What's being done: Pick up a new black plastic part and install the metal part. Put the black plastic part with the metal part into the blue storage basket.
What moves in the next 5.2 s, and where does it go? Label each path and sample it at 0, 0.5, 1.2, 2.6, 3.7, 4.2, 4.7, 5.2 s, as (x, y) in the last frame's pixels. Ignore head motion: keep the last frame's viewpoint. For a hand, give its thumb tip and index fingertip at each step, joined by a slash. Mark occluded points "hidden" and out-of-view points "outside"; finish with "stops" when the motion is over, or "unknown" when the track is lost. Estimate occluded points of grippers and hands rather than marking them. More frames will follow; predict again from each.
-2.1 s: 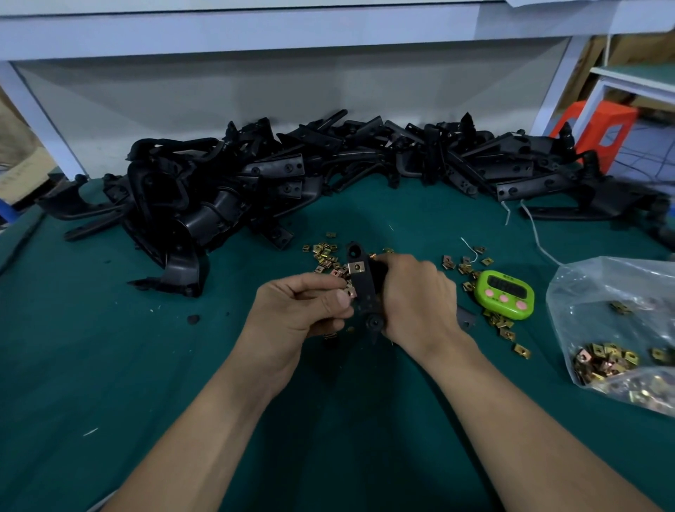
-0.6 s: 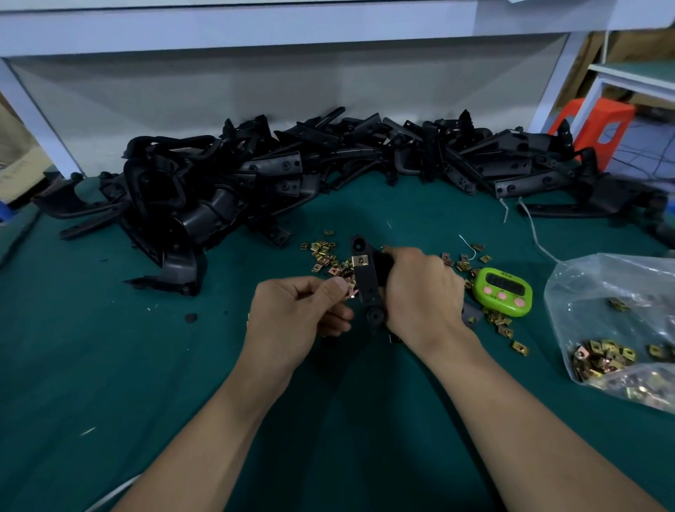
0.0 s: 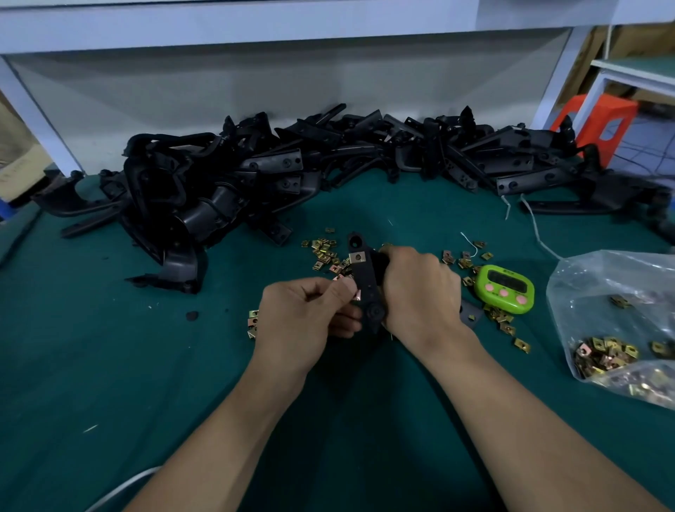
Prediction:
black plastic bracket: (272, 163) (272, 163) (272, 163) (272, 163) (272, 163) (247, 168) (337, 224) (364, 237)
small brass clip: (355, 293) (365, 294) (369, 288) hidden hidden hidden hidden hidden
left hand: (349, 280)/(356, 302) (359, 279)/(364, 295) (367, 283)/(358, 259) outside (315, 283)/(315, 270) (300, 277)/(308, 271) (302, 282)/(299, 264) (330, 263)/(337, 259)
right hand: (394, 292)/(382, 268) (394, 280)/(386, 271) (391, 282)/(382, 265) outside (289, 197)/(316, 161) (285, 189)/(272, 159) (348, 268)/(362, 262) (379, 274)/(366, 292)

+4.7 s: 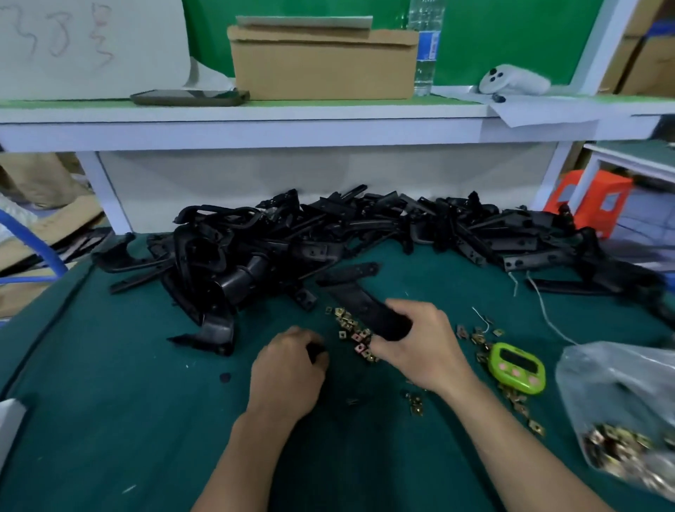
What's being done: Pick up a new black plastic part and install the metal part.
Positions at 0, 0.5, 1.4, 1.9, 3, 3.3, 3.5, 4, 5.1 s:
black plastic bracket: (366, 304) (390, 319) (399, 335) (402, 335) (375, 319) (389, 311) (397, 305) (415, 305) (408, 316)
small brass clip: hidden hidden hidden hidden (368, 358) (376, 363) (377, 370) (387, 373) (348, 327)
left hand: (327, 350)/(324, 331) (359, 340)/(365, 336) (360, 357)/(361, 333) (343, 336)/(347, 316) (363, 368)/(372, 350) (370, 379)/(379, 361) (373, 382)/(376, 363) (390, 386)/(386, 363) (346, 332)/(348, 320)
right hand: (373, 343)/(384, 337) (401, 351)/(388, 366) (399, 346)/(407, 344) (401, 346)/(407, 338) (373, 361)/(393, 372) (377, 368)/(386, 371) (379, 373)/(386, 372) (390, 378)/(393, 360) (408, 358)/(404, 354)

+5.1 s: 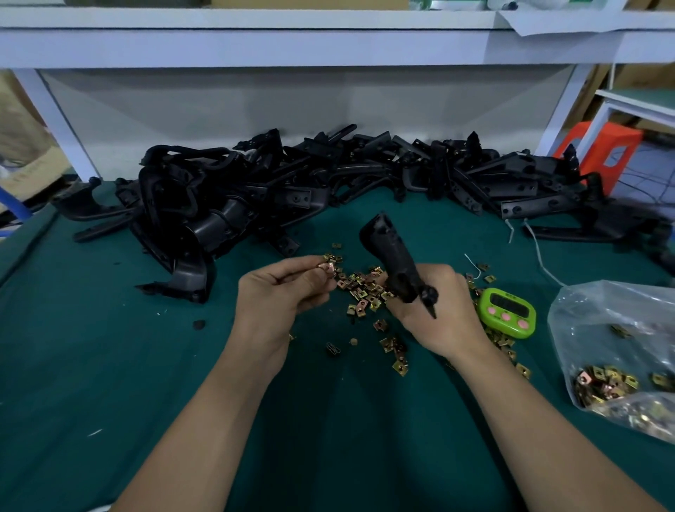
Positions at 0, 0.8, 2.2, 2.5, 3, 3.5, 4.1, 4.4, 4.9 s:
black plastic bracket: (392, 257) (393, 280) (395, 277) (388, 282) (385, 275) (372, 286) (376, 294) (375, 300) (408, 278)
small brass clip: (327, 268) (339, 285) (363, 294) (354, 285) (351, 284) (343, 291) (351, 279) (361, 285) (396, 256)
left hand: (325, 273)/(327, 261) (330, 295)/(336, 290) (372, 304)/(363, 288) (365, 294)/(354, 284) (358, 289)/(351, 290) (353, 297)/(337, 308) (358, 281)/(366, 298) (359, 286)/(362, 300) (363, 339)/(363, 337)
right hand: (393, 303)/(388, 297) (393, 291)/(402, 283) (411, 289)/(417, 294) (404, 298)/(410, 300) (444, 301)/(423, 293) (438, 292)/(420, 299) (406, 311)/(399, 302) (396, 313)/(397, 305) (424, 296)/(424, 289)

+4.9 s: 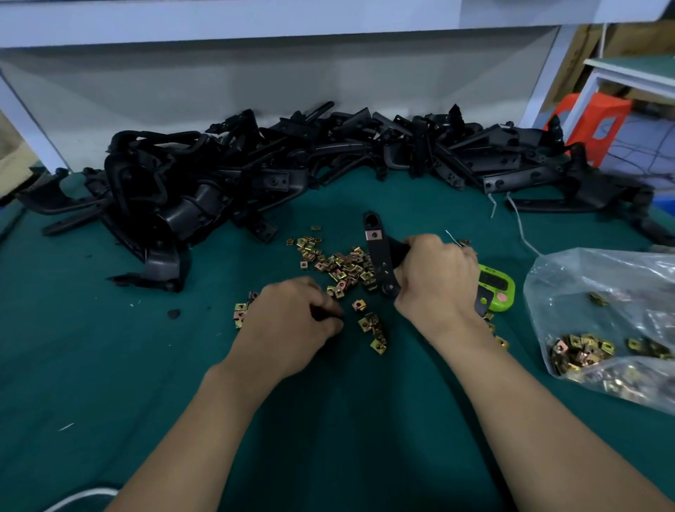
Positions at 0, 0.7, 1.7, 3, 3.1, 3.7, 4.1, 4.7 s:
black plastic bracket: (386, 257) (371, 269) (376, 269) (372, 268) (372, 266) (375, 266) (369, 269) (358, 270)
small brass clip: (373, 234) (359, 247) (363, 251) (355, 255) (355, 254) (361, 250) (353, 251) (342, 253)
small brass clip: hidden hidden (327, 265) (370, 295) (368, 292) (359, 287) stops
left hand: (342, 320)/(342, 317) (343, 296)/(350, 286) (320, 255)/(330, 263) (363, 284)/(364, 302) (362, 282)/(364, 301) (354, 278)/(356, 297) (354, 283)/(358, 302) (318, 253)/(362, 286)
right hand: (403, 274)/(403, 266) (361, 283)/(367, 292) (389, 285)/(378, 268) (403, 270)/(395, 269) (405, 273)/(397, 272) (414, 273)/(402, 268) (408, 281)/(396, 272) (375, 291)/(370, 271)

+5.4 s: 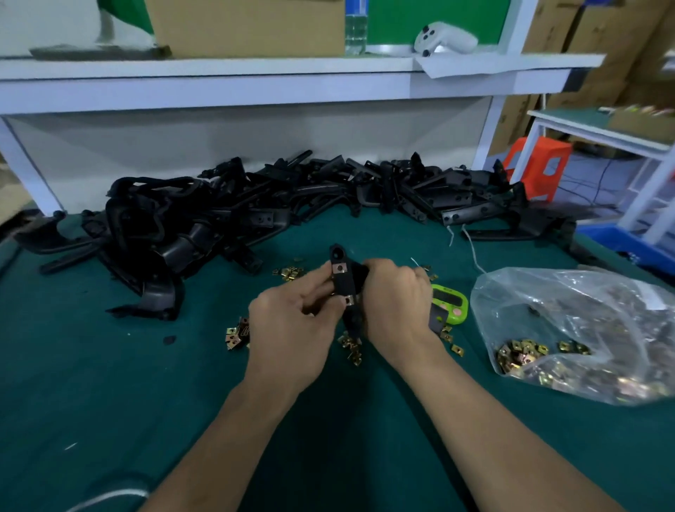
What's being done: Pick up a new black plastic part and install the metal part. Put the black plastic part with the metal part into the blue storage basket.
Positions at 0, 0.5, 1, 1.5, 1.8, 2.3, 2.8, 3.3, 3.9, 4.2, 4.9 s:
black plastic bracket: (350, 283) (581, 272) outside hidden hidden hidden hidden hidden hidden hidden hidden
black plastic bracket: hidden hidden hidden hidden hidden hidden hidden (214, 218) (306, 194) (300, 216) (325, 270)
small brass clip: (340, 268) (554, 232) hidden hidden hidden hidden hidden hidden hidden hidden hidden
left hand: (342, 299)/(348, 263) (532, 260)/(557, 236) outside (487, 228)/(520, 206) (383, 251)/(405, 245) (223, 264)/(205, 237) (265, 281)/(229, 258) (253, 286)/(242, 270) (263, 281)/(225, 242) (251, 245)/(252, 226) (307, 263)/(309, 288)
right hand: (369, 291)/(364, 283) (565, 326)/(582, 323) outside (625, 251)/(618, 256) (458, 232)/(455, 240) (274, 244)/(295, 219) (172, 245)/(192, 203) (242, 220)/(253, 220) (351, 200)/(337, 182) (342, 241)/(347, 222) (340, 310)/(325, 262)

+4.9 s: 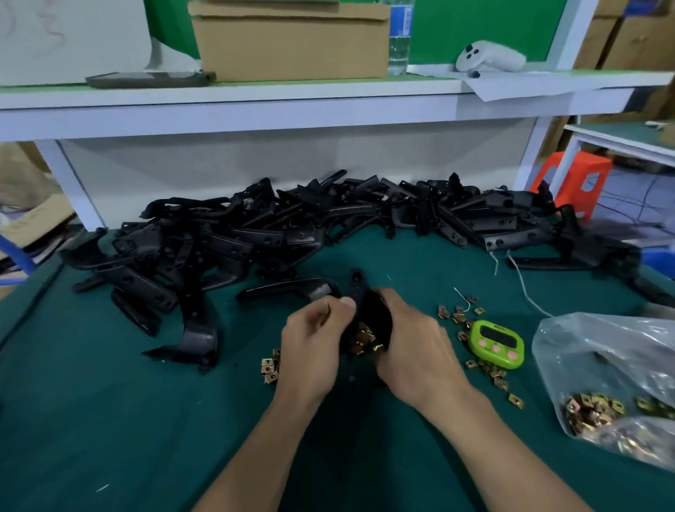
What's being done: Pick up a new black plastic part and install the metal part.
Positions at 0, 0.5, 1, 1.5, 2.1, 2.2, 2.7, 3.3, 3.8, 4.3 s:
black plastic bracket: (368, 304) (394, 307) (388, 323) stops
small brass clip: hidden hidden (359, 313) (367, 310) (363, 316) (363, 316) (362, 317) (367, 313) (370, 308) (372, 304)
left hand: (351, 298)/(350, 323) (357, 344)/(363, 336) (349, 310)/(356, 306) (365, 315)/(370, 306) (354, 297)/(366, 316) (355, 299)/(366, 319) (352, 301)/(365, 322) (362, 310)/(368, 334) (367, 303)/(359, 348) (333, 334)/(340, 325)
right hand: (382, 347)/(367, 294) (411, 329)/(404, 316) (403, 339)/(389, 314) (395, 338)/(387, 314) (401, 333)/(394, 317) (400, 337)/(392, 319) (403, 331)/(394, 319) (419, 330)/(409, 328) (404, 335)/(392, 324) (396, 336)/(396, 326)

